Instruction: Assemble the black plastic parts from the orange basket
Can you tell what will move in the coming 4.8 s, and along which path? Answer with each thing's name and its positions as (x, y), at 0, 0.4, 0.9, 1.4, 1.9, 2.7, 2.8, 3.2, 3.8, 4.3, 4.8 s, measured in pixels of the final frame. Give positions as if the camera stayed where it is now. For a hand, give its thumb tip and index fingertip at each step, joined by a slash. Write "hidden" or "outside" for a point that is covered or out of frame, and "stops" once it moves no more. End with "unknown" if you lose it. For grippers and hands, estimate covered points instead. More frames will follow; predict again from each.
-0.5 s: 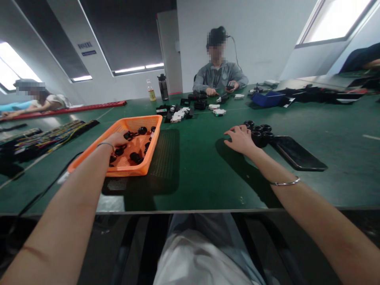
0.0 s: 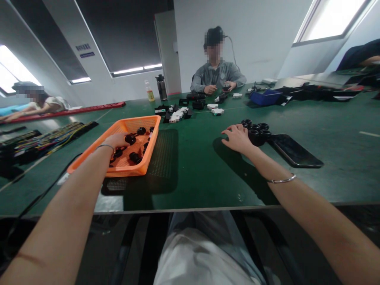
black plastic threaded connector: (130, 139) (151, 131) (196, 114) (208, 131) (206, 139) (204, 141) stops
black plastic round cap nut: hidden hidden (186, 139) (197, 146) (197, 141) (197, 141) (197, 141) (197, 142) stops
right hand: (222, 139)/(221, 135) (221, 140)/(220, 135) (204, 139)/(197, 134) (205, 134)/(204, 133) (202, 146)/(201, 138) (206, 147)/(201, 137) (206, 147)/(201, 138) (206, 147)/(202, 137) (207, 148)/(201, 139) (208, 147)/(201, 137) (207, 147)/(204, 140)

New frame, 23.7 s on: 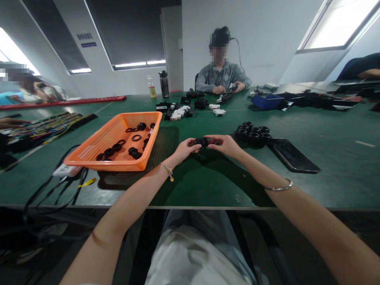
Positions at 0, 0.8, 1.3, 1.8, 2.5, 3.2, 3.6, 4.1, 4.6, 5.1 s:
right hand: (207, 146)/(202, 138) (207, 146)/(203, 137) (206, 145)/(203, 140) (207, 147)/(203, 141) (207, 147)/(204, 141) (205, 146)/(203, 142) (205, 142)/(208, 143) (205, 141)/(208, 142) stops

